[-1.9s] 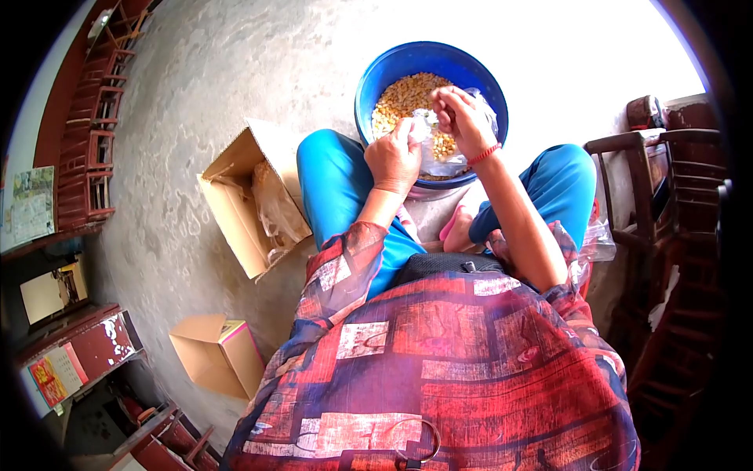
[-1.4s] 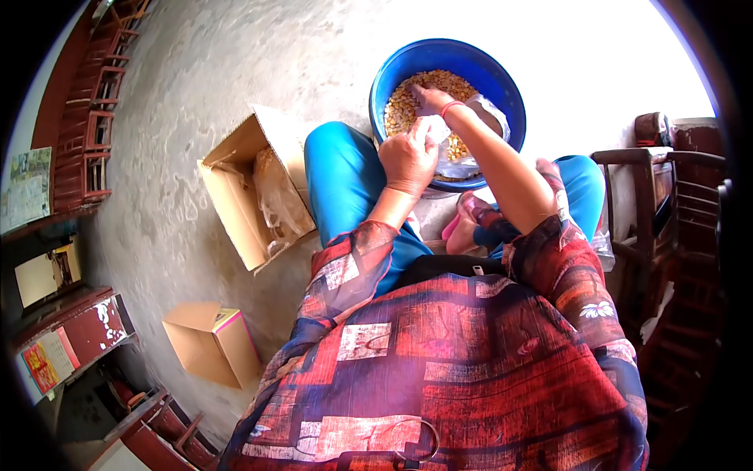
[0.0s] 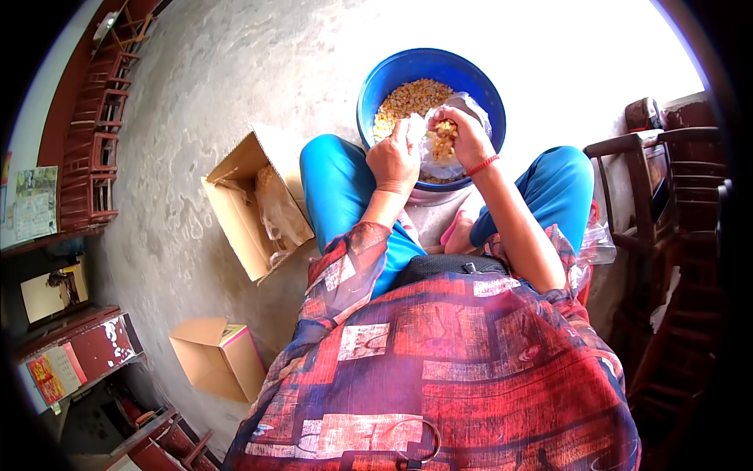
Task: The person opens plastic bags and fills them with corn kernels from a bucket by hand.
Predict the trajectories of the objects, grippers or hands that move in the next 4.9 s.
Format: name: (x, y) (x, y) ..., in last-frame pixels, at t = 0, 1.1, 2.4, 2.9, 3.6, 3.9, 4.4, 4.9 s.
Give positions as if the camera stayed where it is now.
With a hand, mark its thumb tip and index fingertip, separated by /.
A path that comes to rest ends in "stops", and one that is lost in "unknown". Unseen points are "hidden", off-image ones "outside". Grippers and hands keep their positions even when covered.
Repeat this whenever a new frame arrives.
clear plastic bag with yellow logo: (445, 146) (450, 144) (440, 148) (433, 145) (439, 132) (441, 144) (431, 165) (422, 154)
left hand: (409, 134)/(408, 124) (411, 137)/(409, 127) (414, 142)/(408, 131) (403, 129)/(407, 118) (402, 99)/(409, 96) (401, 133)/(412, 133) (414, 158)/(420, 158) (370, 134)/(364, 122)
right hand: (447, 108)/(439, 115) (474, 114)/(465, 104) (464, 151)/(459, 135) (463, 143)/(463, 140) (483, 121)/(480, 118) (486, 112)/(481, 107) (448, 138)/(448, 128) (453, 120)/(448, 145)

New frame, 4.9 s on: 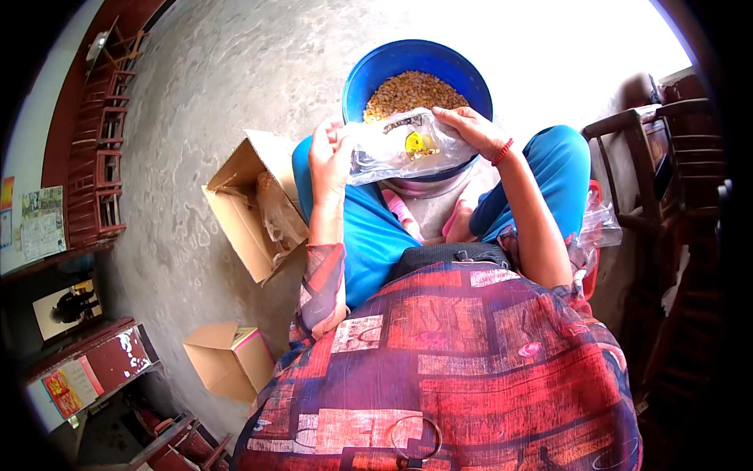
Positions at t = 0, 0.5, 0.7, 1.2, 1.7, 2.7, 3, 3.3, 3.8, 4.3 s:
clear plastic bag with yellow logo: (406, 146) (422, 136) (422, 133) (425, 129) (424, 145) (434, 141) stops
handful of corn kernels: hidden hidden hidden hidden hidden hidden hidden (434, 102) (422, 102) (418, 121)
left hand: (352, 131)/(346, 120) (390, 129)/(391, 130) (390, 117)/(392, 123) (393, 113)/(396, 103) (401, 133)/(415, 123) (411, 136)/(412, 134) (410, 135)/(411, 133) (417, 136)/(412, 125) (393, 130)/(396, 111) (392, 133)/(397, 109)
right hand: (434, 109)/(432, 135) (442, 104)/(439, 113) (450, 103)/(440, 95) (454, 123)/(436, 103) (445, 137)/(441, 127) (423, 93)/(403, 79) (421, 106)/(411, 90) (416, 87)/(417, 91) (419, 80)/(405, 87) (422, 104)/(414, 114)

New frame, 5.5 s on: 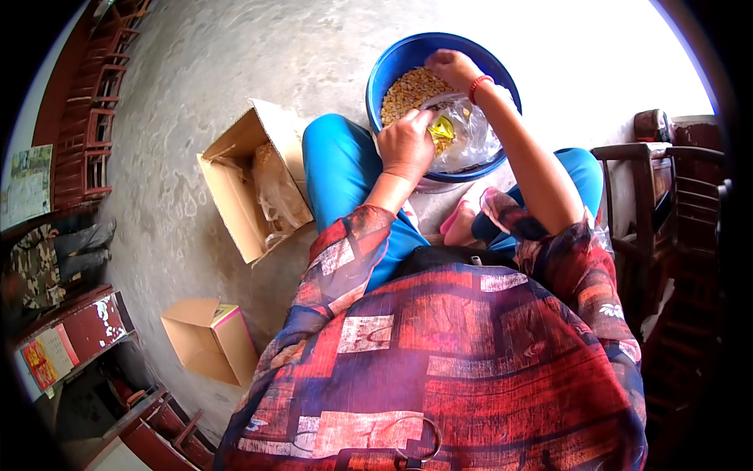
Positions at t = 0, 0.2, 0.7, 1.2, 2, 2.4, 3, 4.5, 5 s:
handful of corn kernels: hidden hidden hidden hidden hidden hidden hidden (450, 82) (448, 119)
left hand: (421, 125)/(435, 118) (422, 128)/(435, 119) (423, 129)/(435, 120) (421, 128)/(428, 109) (421, 125)/(428, 105) (418, 123)/(433, 103) (420, 125)/(434, 118) (426, 127)/(435, 125) (420, 124)/(429, 113)
right hand: (428, 65)/(426, 61) (448, 91)/(445, 76) (433, 79)/(428, 83) (454, 77)/(440, 81) (451, 107)/(444, 89) (455, 105)/(452, 98) (463, 104)/(458, 87) (454, 57)/(443, 64) (446, 100)/(437, 110)

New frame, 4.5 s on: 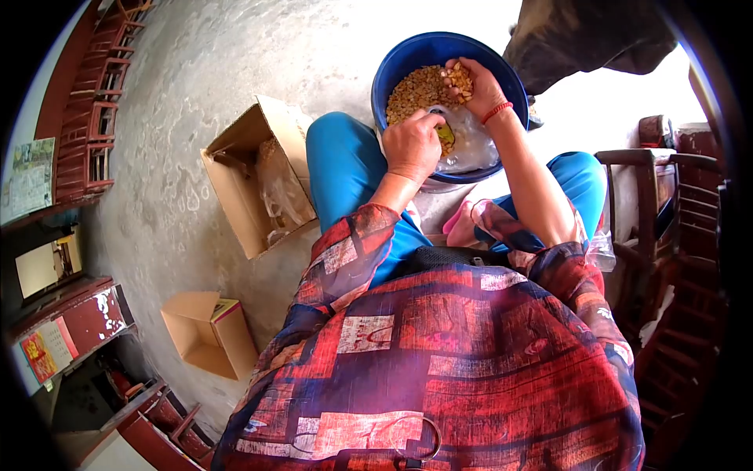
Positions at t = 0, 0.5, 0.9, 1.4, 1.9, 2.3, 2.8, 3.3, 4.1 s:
clear plastic bag with yellow logo: (465, 141) (466, 134) (462, 131) (463, 127) (467, 127) (464, 127) (476, 136) (480, 138) (472, 143)
handful of corn kernels: (458, 82) (455, 120) hidden hidden hidden hidden hidden hidden hidden
left hand: (433, 127)/(442, 125) (426, 125)/(436, 114) (427, 123)/(433, 105) (427, 126)/(426, 97) (431, 134)/(433, 98) (428, 112)/(445, 93) (427, 138)/(426, 108) (433, 158)/(444, 145) (433, 171)/(439, 150)
right hand: (462, 58)/(451, 64) (454, 101)/(444, 111) (479, 97)/(477, 81) (498, 97)/(500, 98) (503, 107)/(503, 104) (505, 115)/(507, 120) (519, 131)/(527, 124) (513, 135)/(522, 124) (506, 137)/(509, 128)

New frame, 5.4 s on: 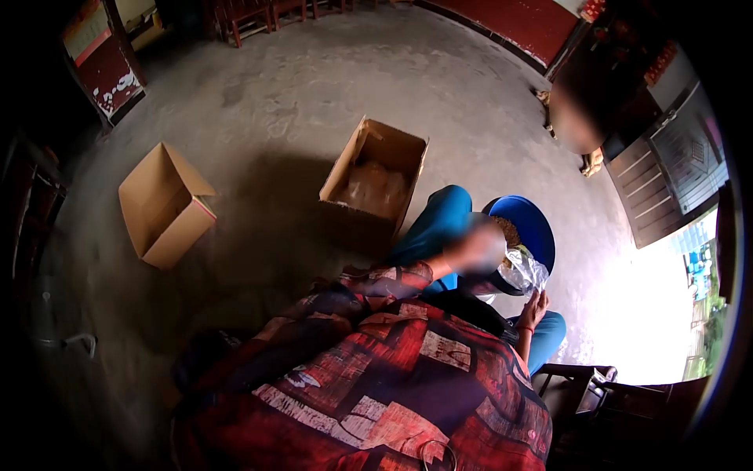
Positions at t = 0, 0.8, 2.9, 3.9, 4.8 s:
clear plastic bag with yellow logo: (521, 270) (528, 249) (517, 264) stops
left hand: (487, 244)/(494, 238) (555, 204)/(553, 190) unknown
right hand: (536, 291)/(539, 288) (577, 242)/(575, 228) (512, 285)/(515, 285) stops

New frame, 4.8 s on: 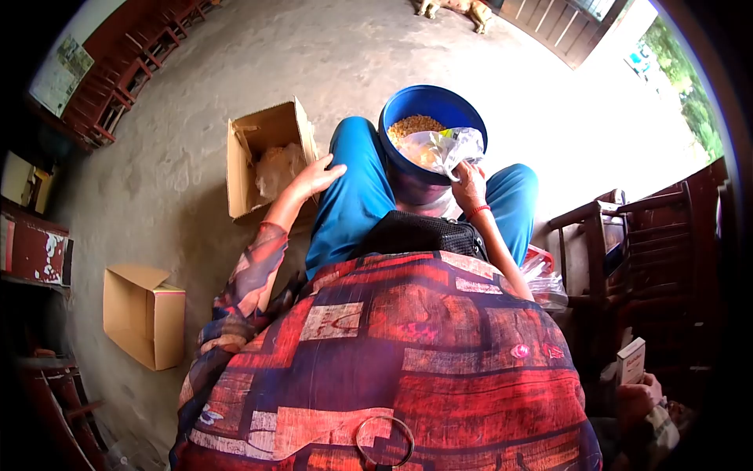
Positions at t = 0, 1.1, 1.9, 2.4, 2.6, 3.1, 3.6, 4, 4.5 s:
clear plastic bag with yellow logo: (442, 151) (440, 148) (443, 150) (443, 149) (445, 150) (445, 149) (443, 148) (475, 159) (455, 149)
left hand: (347, 160)/(336, 151) outside outside outside unknown

